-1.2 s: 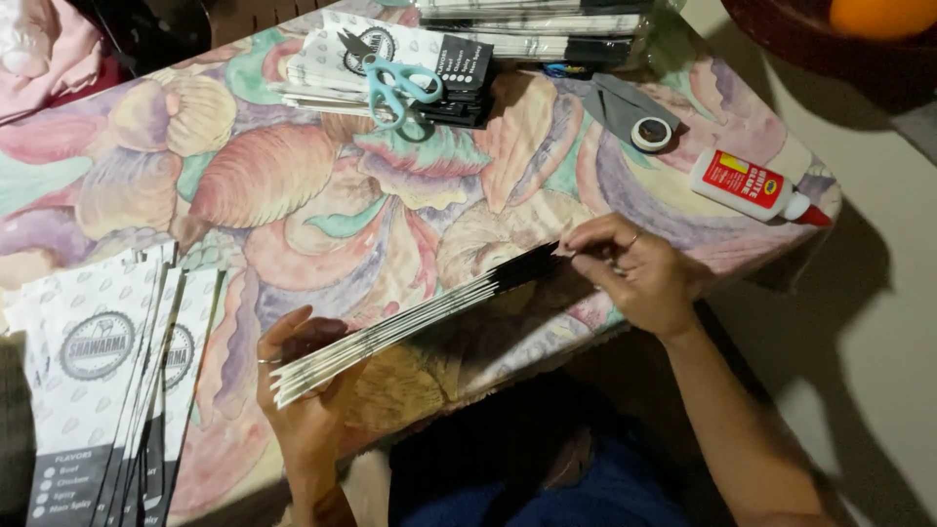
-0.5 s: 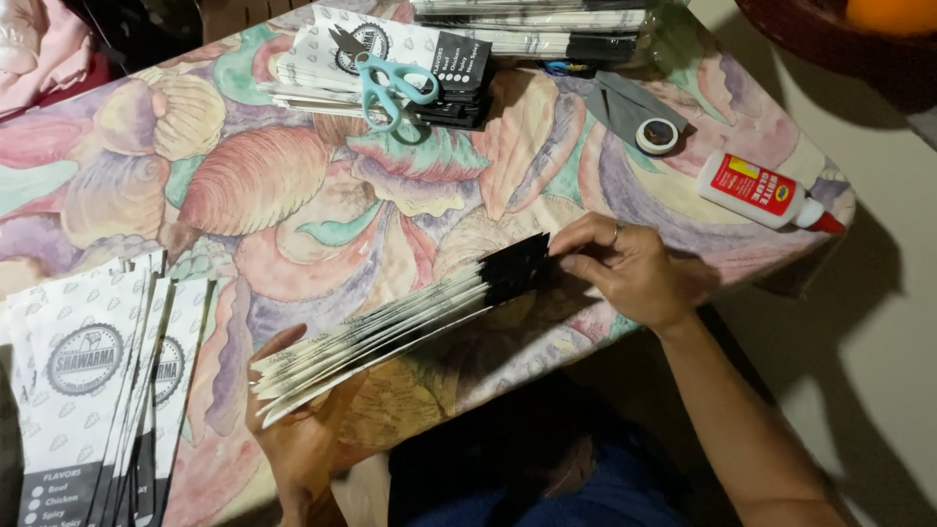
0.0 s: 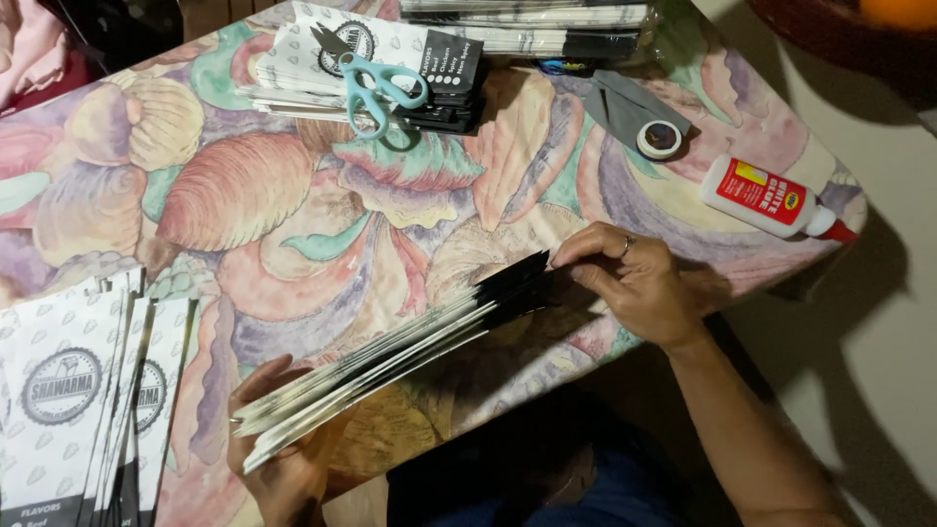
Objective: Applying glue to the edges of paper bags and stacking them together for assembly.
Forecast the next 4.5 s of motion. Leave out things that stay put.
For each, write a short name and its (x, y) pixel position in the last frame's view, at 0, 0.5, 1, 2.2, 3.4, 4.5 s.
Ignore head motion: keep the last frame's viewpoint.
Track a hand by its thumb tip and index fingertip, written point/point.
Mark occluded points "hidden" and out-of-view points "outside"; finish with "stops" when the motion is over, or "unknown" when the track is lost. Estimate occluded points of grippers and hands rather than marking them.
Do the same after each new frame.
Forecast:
left hand: (354, 399)/(282, 359) (343, 398)/(285, 360) (328, 404)/(283, 368) (333, 418)/(292, 362) (342, 400)/(290, 358) (350, 401)/(300, 366)
right hand: (563, 272)/(557, 263) (557, 286)/(554, 275) (555, 265)/(552, 251) (558, 276)/(562, 256) (556, 271)/(549, 251) (564, 312)/(539, 247)

